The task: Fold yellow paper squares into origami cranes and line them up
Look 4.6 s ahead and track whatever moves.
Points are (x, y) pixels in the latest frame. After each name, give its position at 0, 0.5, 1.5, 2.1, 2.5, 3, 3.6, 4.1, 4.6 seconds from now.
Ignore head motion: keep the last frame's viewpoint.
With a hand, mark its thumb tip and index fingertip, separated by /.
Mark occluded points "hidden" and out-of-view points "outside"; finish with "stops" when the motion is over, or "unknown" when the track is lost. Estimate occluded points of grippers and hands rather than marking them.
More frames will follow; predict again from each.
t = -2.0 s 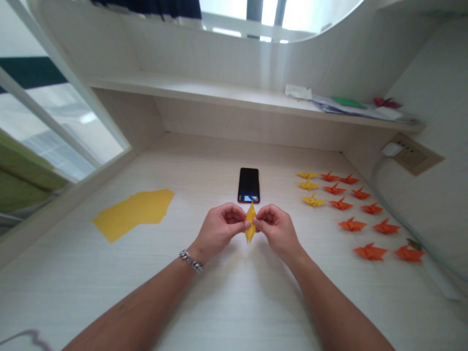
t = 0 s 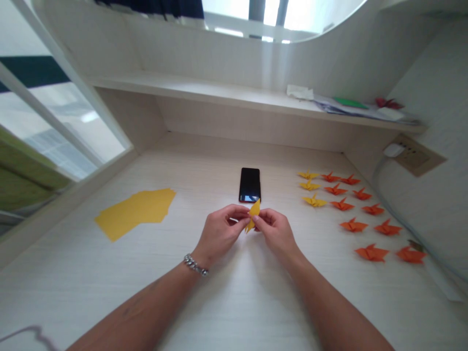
yellow origami crane: (253, 214) (251, 224) (250, 230) (251, 231) (250, 232) (252, 229) (253, 222) (250, 216) (249, 223)
left hand: (251, 220)/(252, 212) (252, 222)/(251, 218) (249, 225)/(253, 221) (253, 224)/(252, 221) (252, 226)/(250, 221) (253, 221)/(248, 216) (258, 231)/(255, 230) (252, 218)/(251, 216) (251, 218)/(242, 213)

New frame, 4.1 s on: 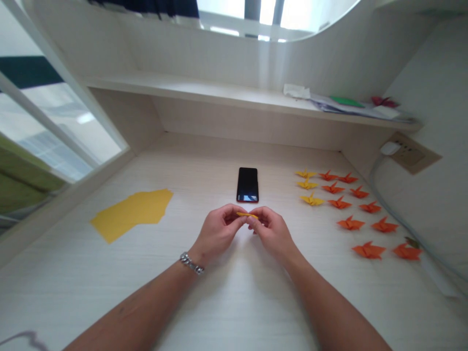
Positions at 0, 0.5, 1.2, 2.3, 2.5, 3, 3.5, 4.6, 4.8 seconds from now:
left hand: (249, 218)/(249, 216) (248, 217)/(240, 213) (253, 222)/(251, 215) (248, 218)/(245, 216) (249, 218)/(245, 215) (249, 216)/(245, 211) (248, 217)/(242, 208) (250, 216)/(247, 207) (250, 217)/(248, 217)
right hand: (249, 219)/(249, 218) (248, 218)/(248, 223) (255, 213)/(258, 212) (249, 219)/(246, 214) (250, 219)/(247, 214) (250, 218)/(252, 212) (246, 222)/(247, 216) (246, 220)/(247, 222) (246, 220)/(247, 223)

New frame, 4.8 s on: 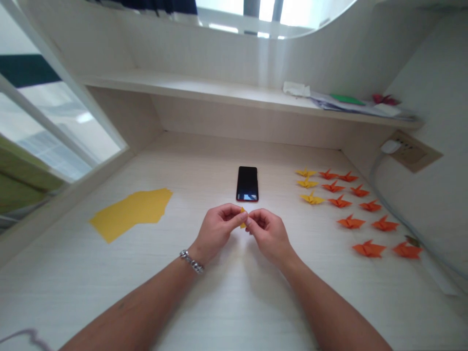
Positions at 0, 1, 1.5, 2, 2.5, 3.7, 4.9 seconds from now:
left hand: (249, 216)/(248, 216) (247, 214)/(251, 221) (249, 218)/(252, 222) (251, 222)/(253, 229) (251, 221)/(253, 226) (250, 216)/(249, 214) (248, 213)/(246, 219)
right hand: (246, 219)/(247, 222) (248, 219)/(251, 221) (252, 218)/(253, 213) (254, 219)/(249, 213) (255, 218)/(250, 218) (256, 218)/(248, 217) (252, 216)/(250, 219)

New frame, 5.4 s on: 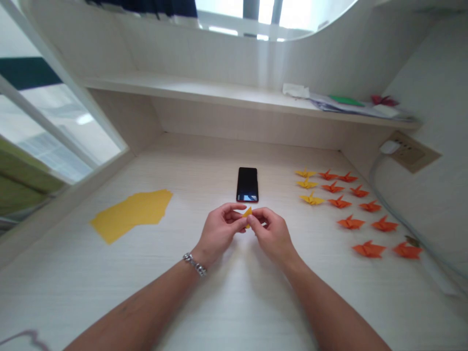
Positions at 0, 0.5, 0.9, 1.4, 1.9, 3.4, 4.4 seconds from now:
left hand: (253, 220)/(249, 209) (252, 224)/(248, 217) (253, 221)/(248, 221) (248, 212)/(249, 218) (249, 217)/(244, 213) (242, 214)/(242, 220) (234, 210)/(233, 220)
right hand: (251, 217)/(248, 218) (256, 212)/(253, 215) (253, 216)/(253, 211) (254, 215)/(257, 209) (256, 214)/(257, 208) (258, 212)/(254, 220) (266, 206)/(264, 222)

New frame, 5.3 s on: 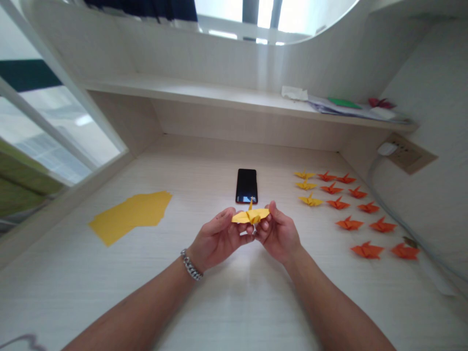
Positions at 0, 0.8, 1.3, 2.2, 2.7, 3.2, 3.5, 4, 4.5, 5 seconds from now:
yellow origami crane: (252, 215) (251, 206) (259, 202) (312, 215) (315, 220) (316, 220) stops
left hand: (234, 213)/(234, 223) (244, 217)/(243, 225) (250, 225)/(242, 237) (252, 227)/(245, 236) (249, 245)/(245, 251) (247, 244)/(244, 251) (246, 243)/(244, 250) (216, 235)/(217, 232) (156, 219)/(152, 216) (153, 218)/(153, 216)
right hand: (272, 200)/(269, 221) (260, 211)/(259, 211) (266, 208)/(265, 209) (315, 222)/(313, 222) (318, 227)/(315, 226) (320, 227)/(316, 227) (320, 227)/(317, 226) (314, 239)/(315, 237) (259, 236)/(256, 234) (261, 238)/(258, 235)

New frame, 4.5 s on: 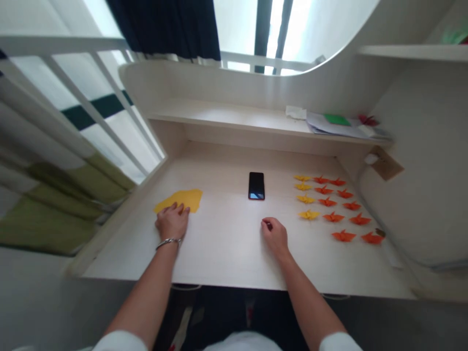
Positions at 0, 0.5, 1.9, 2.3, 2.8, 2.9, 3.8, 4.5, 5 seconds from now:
yellow paper square: (167, 204) (167, 206) (240, 229) (249, 232) (252, 232) (253, 233) (255, 227) (256, 231) (251, 227)
left hand: (189, 209)/(185, 206) (187, 208)/(186, 207) (235, 229)/(231, 235) (243, 228)/(235, 221) (234, 239)/(237, 228) (235, 244)/(240, 230) (246, 229)/(240, 220) (252, 230)/(250, 225) (246, 226)/(244, 224)
right hand: (265, 224)/(262, 222) (266, 225)/(264, 224) (253, 229)/(254, 231) (260, 249)/(261, 228) (269, 243)/(261, 238) (269, 243)/(261, 238) (289, 242)/(284, 234) (267, 228)/(266, 224) (264, 242)/(260, 234)

